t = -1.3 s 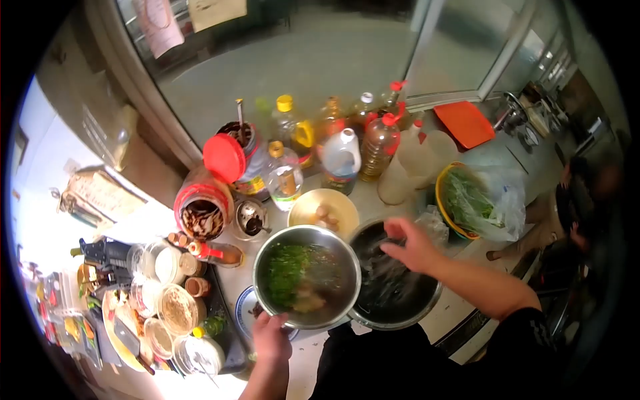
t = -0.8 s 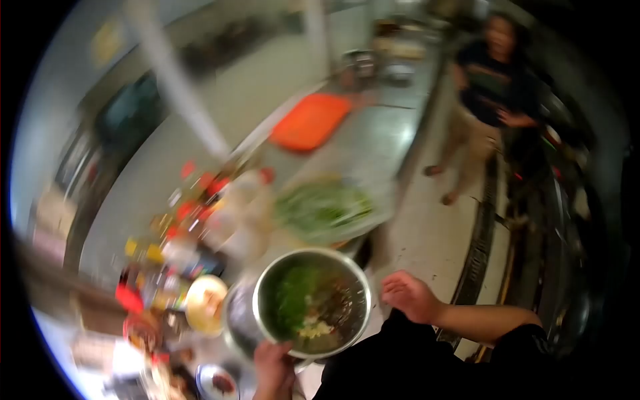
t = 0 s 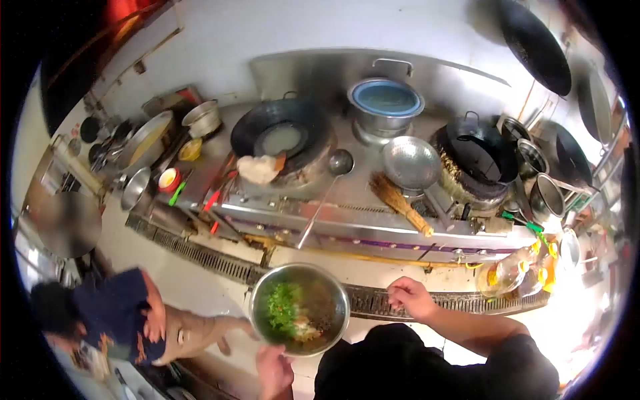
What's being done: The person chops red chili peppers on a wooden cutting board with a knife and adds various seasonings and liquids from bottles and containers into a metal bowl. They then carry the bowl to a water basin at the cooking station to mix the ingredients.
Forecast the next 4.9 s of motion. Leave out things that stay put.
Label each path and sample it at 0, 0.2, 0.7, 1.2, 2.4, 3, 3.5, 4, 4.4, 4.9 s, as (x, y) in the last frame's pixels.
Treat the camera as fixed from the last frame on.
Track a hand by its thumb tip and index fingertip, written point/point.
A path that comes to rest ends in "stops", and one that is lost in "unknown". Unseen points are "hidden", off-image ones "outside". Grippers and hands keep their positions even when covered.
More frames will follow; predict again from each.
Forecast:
metal bowl of chopped herbs and seasonings: (299, 310) (308, 235) (326, 161) (329, 133) (395, 88) (397, 89) (395, 89) (397, 90) stops
left hand: (281, 345)/(278, 336) (281, 262)/(281, 256) (306, 170)/(304, 171) (306, 140)/(305, 137) (376, 90)/(378, 93) (380, 89)/(380, 92) (378, 90)/(379, 93) (379, 90)/(380, 95) (384, 92)/(384, 94) (385, 93)/(385, 94)
right hand: (392, 293)/(390, 291) (405, 235)/(403, 232) (374, 81)/(375, 80) (387, 74)/(388, 77) (411, 91)/(412, 91) (414, 92)/(415, 91) (413, 93)/(414, 94) stops

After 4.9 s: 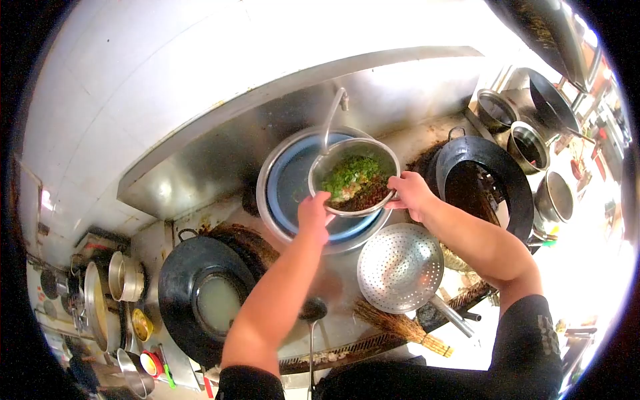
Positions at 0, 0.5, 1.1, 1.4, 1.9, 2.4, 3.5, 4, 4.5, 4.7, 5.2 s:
metal bowl of chopped herbs and seasonings: (354, 177) (346, 168) (326, 161) (331, 160) (340, 157) (322, 156) (321, 169) (323, 172) (325, 177) (324, 180) (324, 183)
left hand: (325, 199)/(323, 195) (321, 191)/(320, 189) (309, 184)/(304, 181) (312, 183)/(310, 180) (319, 180)/(318, 178) (304, 180)/(302, 177) (302, 192)/(300, 191) (304, 195)/(301, 194) (304, 199)/(302, 198) stops
right hand: (387, 183)/(384, 185) (385, 177)/(385, 178) (387, 179)/(387, 178) (388, 181)/(388, 180) (394, 183)/(394, 182) (390, 181)/(389, 180) (382, 177)/(380, 177) (372, 163)/(372, 163) (333, 135)/(335, 137) (327, 133)/(331, 132) (320, 133)/(332, 126)

